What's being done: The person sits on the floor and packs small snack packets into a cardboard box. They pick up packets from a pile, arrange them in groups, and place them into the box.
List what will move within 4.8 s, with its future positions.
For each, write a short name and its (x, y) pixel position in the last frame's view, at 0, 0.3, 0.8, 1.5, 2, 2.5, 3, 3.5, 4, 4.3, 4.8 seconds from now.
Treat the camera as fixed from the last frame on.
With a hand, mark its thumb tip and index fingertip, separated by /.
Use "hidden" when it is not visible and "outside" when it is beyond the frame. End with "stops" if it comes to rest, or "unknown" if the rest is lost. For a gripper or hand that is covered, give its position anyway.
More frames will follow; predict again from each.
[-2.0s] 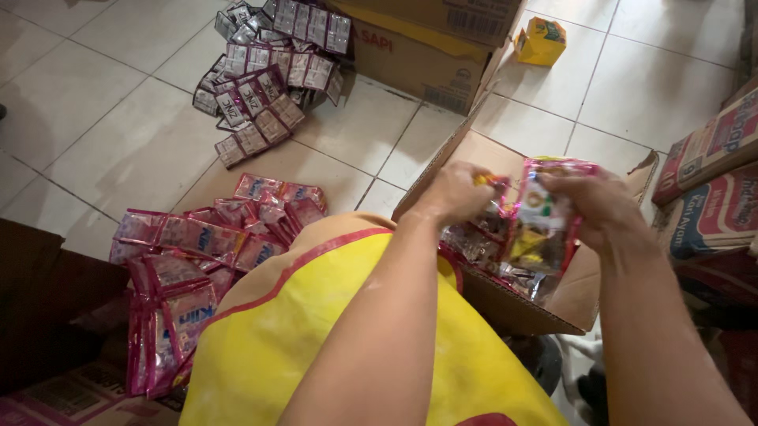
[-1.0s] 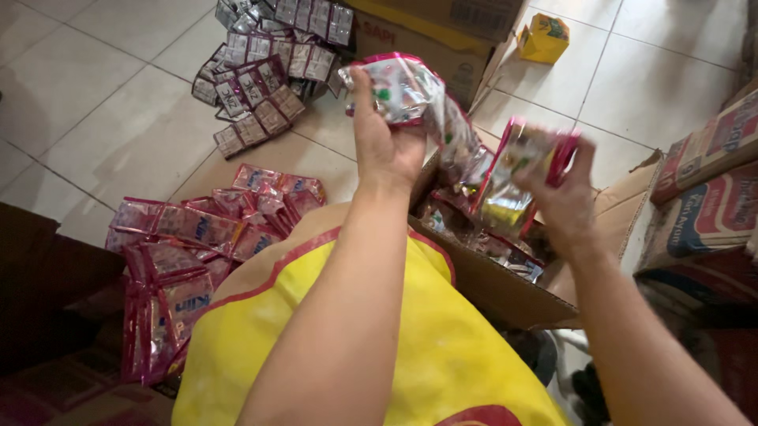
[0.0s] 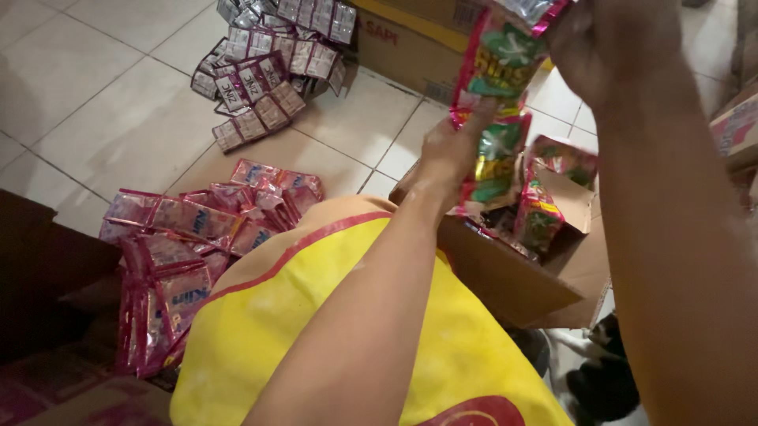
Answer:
pink and green Rinso sachet strip: (500, 101) (494, 115) (414, 117) (242, 99) (105, 283) (160, 320) stops
pink and green Rinso sachet strip: (551, 183) (551, 183) (551, 183) (551, 183) (551, 183) (551, 183) (551, 183) (551, 183) (551, 183) (539, 137) (560, 7)
left hand: (490, 101)/(484, 118) (471, 75)/(494, 91) (374, 21)/(379, 8) (220, 91)/(184, 66) (25, 203)/outside (143, 212)/(102, 216) (290, 100)/(300, 109) (467, 117)/(455, 113) (490, 218)/(484, 208) (489, 213)/(482, 198) (504, 145)/(491, 76)
right hand: outside (583, 54)/(550, 68) (440, 194)/(441, 180) (208, 26)/(204, 29) (62, 219)/(64, 241) (149, 252)/(137, 253) (292, 128)/(273, 120) (470, 124)/(470, 116) (504, 198)/(528, 184) (513, 197)/(515, 199) (515, 131)/(499, 122)

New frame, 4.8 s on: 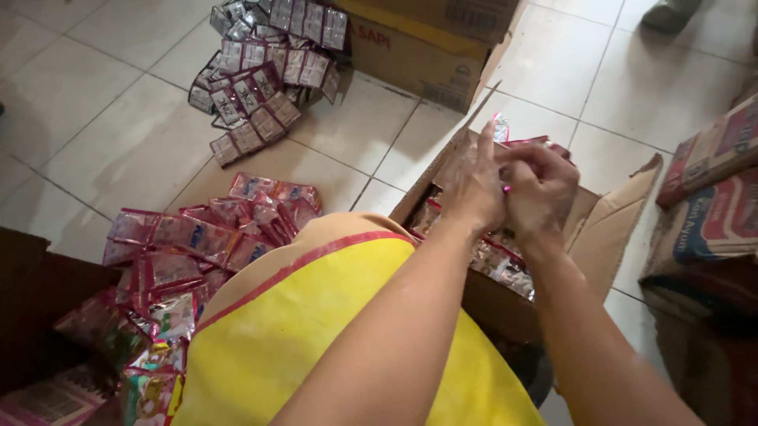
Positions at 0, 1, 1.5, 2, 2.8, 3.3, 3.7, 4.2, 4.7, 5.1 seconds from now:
pink and green Rinso sachet strip: (527, 154) (393, 116) (359, 133) (171, 231) (34, 237) (187, 293) (164, 314) stops
left hand: (507, 176)/(490, 104) (324, 122)/(333, 104) (325, 169)/(280, 122) (115, 301)/(90, 252) (23, 320)/outside (140, 362)/(64, 355) (215, 253)/(162, 239) (423, 182)/(404, 143) (480, 281)/(472, 268) (482, 309)/(470, 295)
right hand: (517, 162)/(500, 153) (482, 174)/(485, 167) (379, 81)/(367, 85) (100, 193)/(97, 209) (40, 248)/(28, 235) (178, 258)/(175, 248) (230, 218)/(230, 212) (409, 152)/(402, 141) (517, 265)/(521, 260) (494, 298)/(493, 284)

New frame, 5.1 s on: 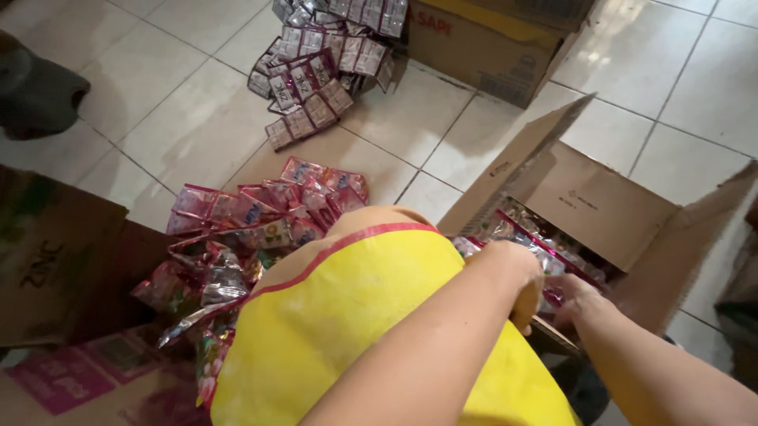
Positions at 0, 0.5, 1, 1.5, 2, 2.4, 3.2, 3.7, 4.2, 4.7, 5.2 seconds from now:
double-row silver and pink sachet strip: (539, 270) (530, 285) (530, 301) (542, 292) (552, 251) (573, 231) (421, 281) (183, 334) (174, 374) (155, 394) (161, 413)
left hand: (532, 317)/(519, 301) (535, 329)/(516, 309) (525, 301)/(510, 286) (519, 246)/(497, 201) (515, 189)/(481, 204) (518, 155)/(556, 188) (381, 159)/(436, 138) (56, 212)/(217, 143) (122, 295)/(132, 234) (142, 328)/(137, 248) (142, 259)/(122, 262)
right hand: (543, 306)/(543, 290) (538, 328)/(534, 294) (535, 295)/(528, 300) (553, 284)/(548, 288) (589, 233)/(580, 237) (626, 189)/(624, 183) (543, 161)/(478, 143) (255, 195)/(239, 159) (190, 292)/(186, 215) (228, 313)/(175, 236) (191, 266)/(176, 201)

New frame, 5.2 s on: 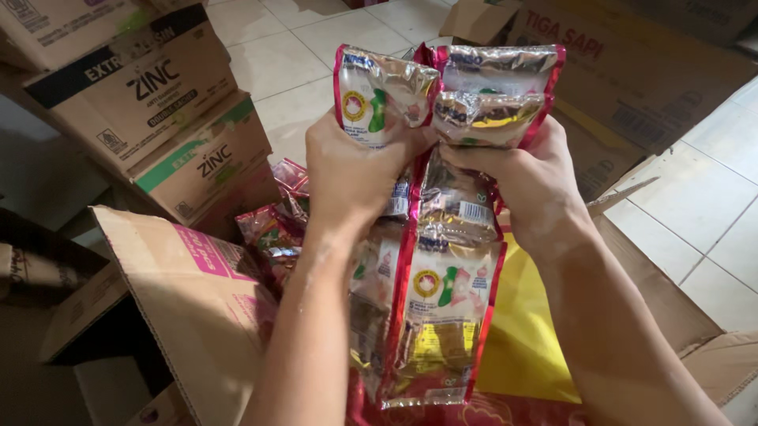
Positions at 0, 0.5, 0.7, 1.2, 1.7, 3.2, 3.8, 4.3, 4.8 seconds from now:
double-row silver and pink sachet strip: (426, 219) (423, 196) (428, 202) (424, 196) (430, 213) (416, 285) (411, 297) (427, 303) (416, 290)
left hand: (423, 134)/(407, 132) (390, 131)/(389, 106) (404, 172)/(408, 130) (410, 146)/(399, 125) (402, 124)/(395, 101) (418, 175)/(410, 177) (435, 194)/(425, 187) (444, 190)/(448, 191) (437, 182)/(445, 176)
right hand: (448, 150)/(454, 109) (467, 159)/(487, 96) (485, 155)/(494, 102) (440, 162)/(440, 114) (441, 121)/(463, 80) (436, 189)/(441, 110) (453, 194)/(443, 182) (473, 189)/(441, 188) (448, 209)/(449, 148)

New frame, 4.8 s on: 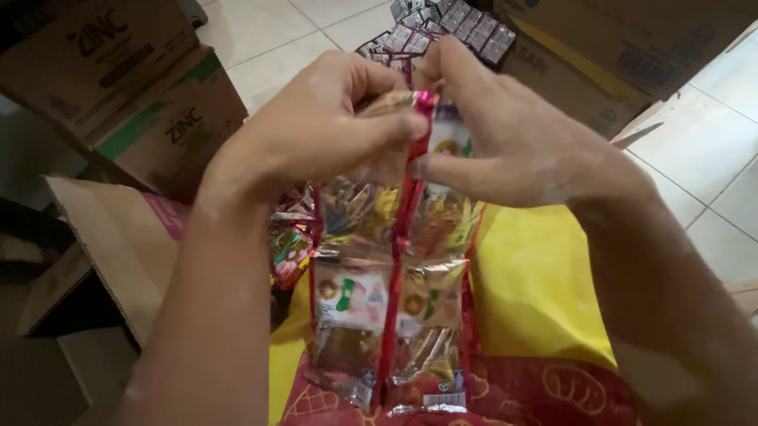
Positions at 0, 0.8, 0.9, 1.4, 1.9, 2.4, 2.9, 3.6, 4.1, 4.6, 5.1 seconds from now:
double-row silver and pink sachet strip: (397, 251) (401, 255) (397, 249) (400, 252) (397, 248) (397, 245) (398, 248) (387, 252) (398, 261) (403, 268) (397, 254)
left hand: (414, 132)/(423, 125) (384, 186)/(359, 109) (371, 176)/(348, 116) (366, 163)/(365, 143) (370, 151)/(366, 145) (363, 150)/(368, 135) (375, 150)/(370, 153) (367, 140)/(389, 147) (390, 196)/(369, 160) (384, 203)/(356, 176) (385, 166)/(368, 151)
right hand: (429, 163)/(428, 94) (394, 180)/(370, 112) (397, 176)/(386, 110) (397, 169)/(389, 138) (398, 158)/(394, 137) (407, 158)/(393, 154) (402, 152)/(400, 149) (383, 163)/(381, 149) (402, 195)/(408, 167) (422, 194)/(434, 170) (390, 164)/(382, 143)

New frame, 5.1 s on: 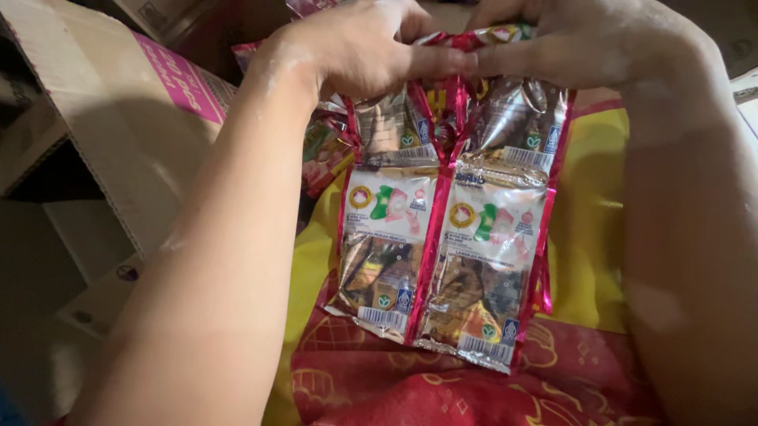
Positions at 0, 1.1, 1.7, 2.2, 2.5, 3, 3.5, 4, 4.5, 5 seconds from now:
double-row silver and pink sachet strip: (445, 189) (415, 202) (435, 217) (521, 235) (538, 244) (512, 255) (488, 229) (434, 185) (476, 161) (467, 121)
left hand: (460, 70)/(433, 49) (403, 79)/(421, 90) (460, 83)/(458, 109) outside/(578, 66) outside/(618, 61) outside/(585, 44) outside/(530, 45) outside/(399, 4) (429, 264)/(482, 89) (485, 80)/(468, 44)
right hand: (465, 69)/(457, 38) (420, 83)/(414, 87) (468, 85)/(444, 82) outside/(587, 57) (624, 100)/(602, 112) (591, 99)/(564, 103) (559, 70)/(557, 41) outside/(590, 3) outside outside

